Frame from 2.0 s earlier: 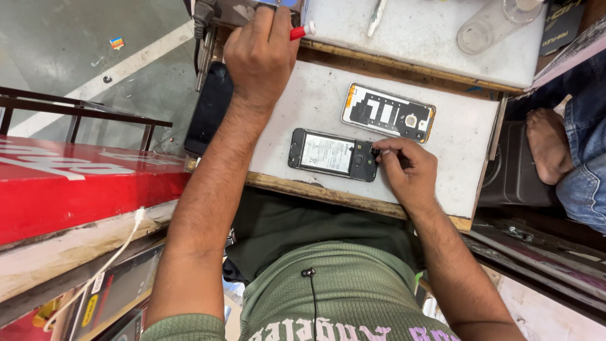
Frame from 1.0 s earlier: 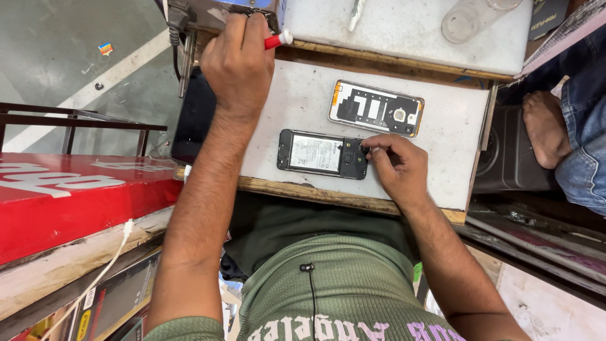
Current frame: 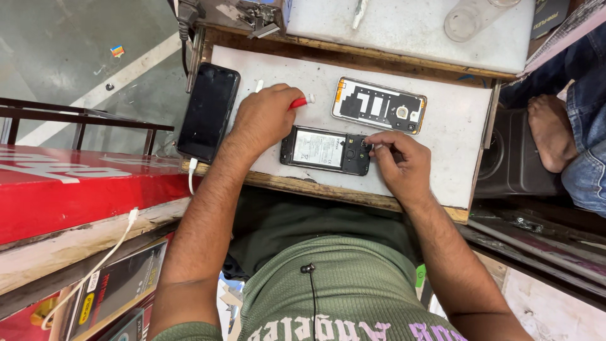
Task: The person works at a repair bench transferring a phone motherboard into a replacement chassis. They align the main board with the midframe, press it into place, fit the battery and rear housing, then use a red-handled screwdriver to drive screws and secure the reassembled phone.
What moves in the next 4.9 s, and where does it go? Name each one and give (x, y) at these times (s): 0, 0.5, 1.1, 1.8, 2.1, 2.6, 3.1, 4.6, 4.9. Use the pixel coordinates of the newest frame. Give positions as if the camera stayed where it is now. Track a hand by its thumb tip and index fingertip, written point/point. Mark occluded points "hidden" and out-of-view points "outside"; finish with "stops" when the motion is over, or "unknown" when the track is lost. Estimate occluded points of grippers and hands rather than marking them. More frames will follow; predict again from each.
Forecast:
red-handled screwdriver with white cap: (295, 103) (287, 76) (262, 34) (275, 42) (241, 37) (257, 34) (257, 29) (275, 40) (297, 85)
left hand: (293, 111)/(299, 101) (290, 77)/(284, 68) (273, 23)/(263, 4) (272, 7)/outside (256, 12)/(246, 4) (272, 17)/(259, 14) (276, 12)/(259, 14) (275, 10)/(264, 10) (305, 83)/(300, 75)

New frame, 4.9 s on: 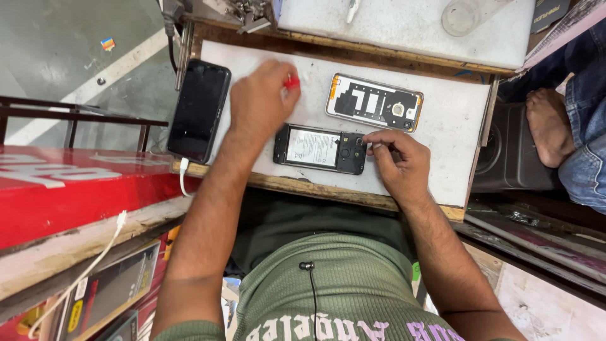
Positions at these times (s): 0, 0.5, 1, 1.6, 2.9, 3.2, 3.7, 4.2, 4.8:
red-handled screwdriver with white cap: (290, 82) (268, 82) (279, 80) (323, 116) (328, 116) (350, 128) hidden hidden hidden
left hand: (297, 81)/(293, 73) (280, 82)/(267, 64) (290, 81)/(259, 45) (331, 121)/(314, 87) (339, 121)/(326, 89) (354, 137)/(387, 125) (348, 134)/(372, 113) (346, 132)/(368, 114) (354, 123)/(375, 105)
right hand: (377, 142)/(370, 137) (380, 140)/(372, 135) (378, 140)/(370, 134) (358, 148)/(358, 136) (358, 145)/(358, 136) (364, 145)/(365, 136) (364, 141)/(360, 129) (361, 141)/(355, 129) (358, 139)/(359, 127)

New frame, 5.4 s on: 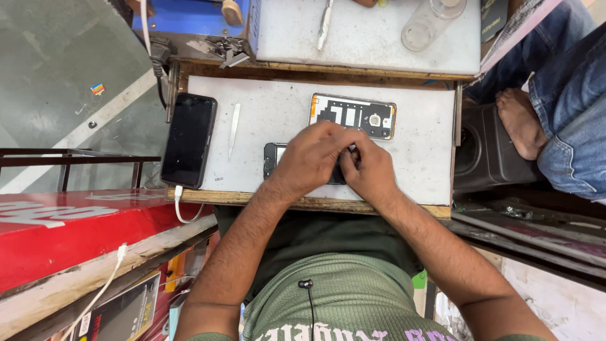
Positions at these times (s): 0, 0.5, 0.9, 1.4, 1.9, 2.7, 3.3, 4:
red-handled screwdriver with white cap: hidden (313, 120) (222, 67) (213, 62) (192, 59) (222, 77) (219, 74) (207, 78)
left hand: (339, 145)/(356, 130) (313, 135)/(318, 97) (235, 57)/(219, 53) (233, 53)/(213, 47) (212, 45)/(201, 46) (232, 62)/(217, 45) (240, 61)/(230, 70) (223, 61)/(214, 53)

